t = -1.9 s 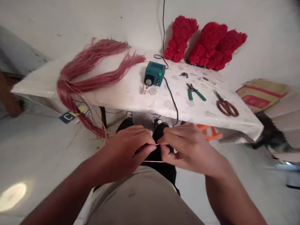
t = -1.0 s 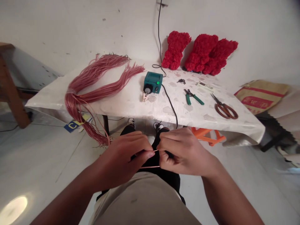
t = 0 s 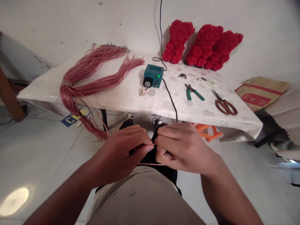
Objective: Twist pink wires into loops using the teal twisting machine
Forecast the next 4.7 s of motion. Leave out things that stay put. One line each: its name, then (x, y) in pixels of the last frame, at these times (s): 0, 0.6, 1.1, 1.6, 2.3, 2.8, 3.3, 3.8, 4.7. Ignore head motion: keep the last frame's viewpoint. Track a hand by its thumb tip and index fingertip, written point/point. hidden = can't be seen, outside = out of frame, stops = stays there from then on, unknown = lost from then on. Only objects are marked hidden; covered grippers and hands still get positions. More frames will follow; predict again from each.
single pink wire: (154, 144) (157, 143) (148, 157) (155, 140) (156, 142) (158, 142) (157, 140) (158, 142) (162, 142)
left hand: (148, 143)/(145, 154) (147, 142)/(148, 152) (142, 135)/(142, 144) (151, 136)/(152, 145) (149, 139)/(150, 146) (151, 143)/(150, 150) (151, 141)/(150, 148) (151, 142)/(150, 150) (155, 141)/(156, 149)
right hand: (162, 144)/(168, 154) (169, 141)/(172, 151) (160, 152)/(160, 159) (152, 145)/(155, 154) (162, 148)/(156, 151) (166, 145)/(167, 156) (165, 146)/(160, 152) (168, 145)/(167, 153) (165, 140)/(167, 154)

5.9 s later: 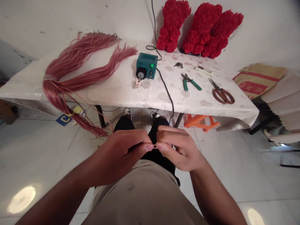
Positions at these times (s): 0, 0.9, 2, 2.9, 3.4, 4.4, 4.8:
single pink wire: (155, 147) (153, 149) (154, 140) (161, 135) (158, 136) (153, 136) (149, 141)
left hand: (148, 143)/(145, 155) (149, 146)/(141, 160) (145, 140)/(141, 152) (146, 137)/(155, 139) (146, 140)/(149, 138) (135, 137)/(135, 144) (151, 143)/(149, 146)
right hand: (156, 143)/(170, 155) (155, 146)/(171, 156) (162, 136)/(158, 143) (175, 127)/(161, 137) (172, 130)/(175, 147) (172, 137)/(175, 149) (154, 141)/(158, 151)

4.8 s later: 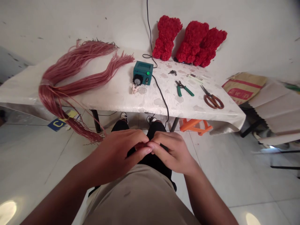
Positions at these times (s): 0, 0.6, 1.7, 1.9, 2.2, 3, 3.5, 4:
single pink wire: (144, 145) (148, 144) (151, 146) (153, 146) (154, 147) (147, 129) (145, 117) (131, 83)
left hand: (147, 146)/(144, 149) (143, 143)/(142, 150) (147, 145)/(136, 158) (149, 145)/(140, 159) (149, 146)/(141, 161) (143, 127)/(142, 139) (141, 117)/(141, 125) (127, 80)/(126, 88)
right hand: (149, 144)/(154, 154) (151, 141)/(153, 152) (153, 143)/(156, 153) (156, 143)/(158, 152) (157, 144)/(159, 153) (149, 126)/(152, 132) (148, 112)/(149, 119) (149, 85)/(148, 90)

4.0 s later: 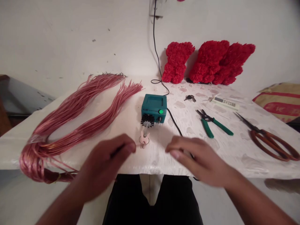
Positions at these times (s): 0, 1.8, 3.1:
single pink wire: (140, 146) (141, 117) (141, 117)
left hand: (133, 143)/(132, 153) (139, 114)/(136, 121) (140, 113)/(136, 122)
right hand: (171, 152)/(169, 158) (170, 104)/(170, 109) (170, 104)/(170, 109)

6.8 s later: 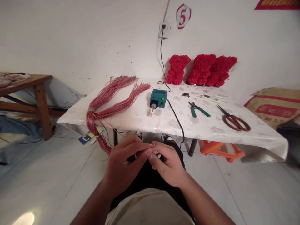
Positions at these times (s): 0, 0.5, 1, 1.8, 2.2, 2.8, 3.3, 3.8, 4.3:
single pink wire: (153, 148) (153, 147) (150, 149) (153, 163) (154, 160) (153, 159) (152, 163) (146, 184) (150, 179)
left hand: (149, 148)/(153, 150) (147, 151)/(153, 151) (143, 152)/(147, 155) (151, 163)/(149, 177) (151, 160)/(153, 169) (153, 160)/(160, 157) (152, 164)/(150, 167) (151, 172)/(146, 176) (149, 176)/(149, 186)
right hand: (148, 153)/(149, 162) (153, 150)/(148, 155) (156, 146)/(155, 153) (155, 164)/(152, 162) (155, 160)/(152, 160) (155, 159)/(156, 163) (154, 162)/(154, 168) (152, 172)/(151, 180) (154, 171)/(153, 179)

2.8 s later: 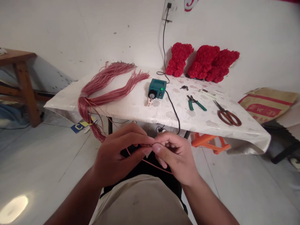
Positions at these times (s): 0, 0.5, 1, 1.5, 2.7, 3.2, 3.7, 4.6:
single pink wire: (151, 146) (150, 149) (142, 170) (146, 165) (148, 156) (143, 127) (150, 117) (152, 125)
left hand: (150, 146)/(159, 143) (149, 150)/(147, 153) (148, 158)/(143, 162) (145, 162)/(145, 171) (144, 151)/(141, 160) (140, 119)/(141, 125) (145, 115)/(147, 120) (148, 123)/(150, 128)
right hand: (152, 145)/(153, 150) (151, 148)/(152, 154) (149, 158)/(147, 166) (151, 157)/(149, 164) (147, 149)/(155, 158) (164, 117)/(164, 122) (154, 100)/(147, 100) (152, 98)/(150, 100)

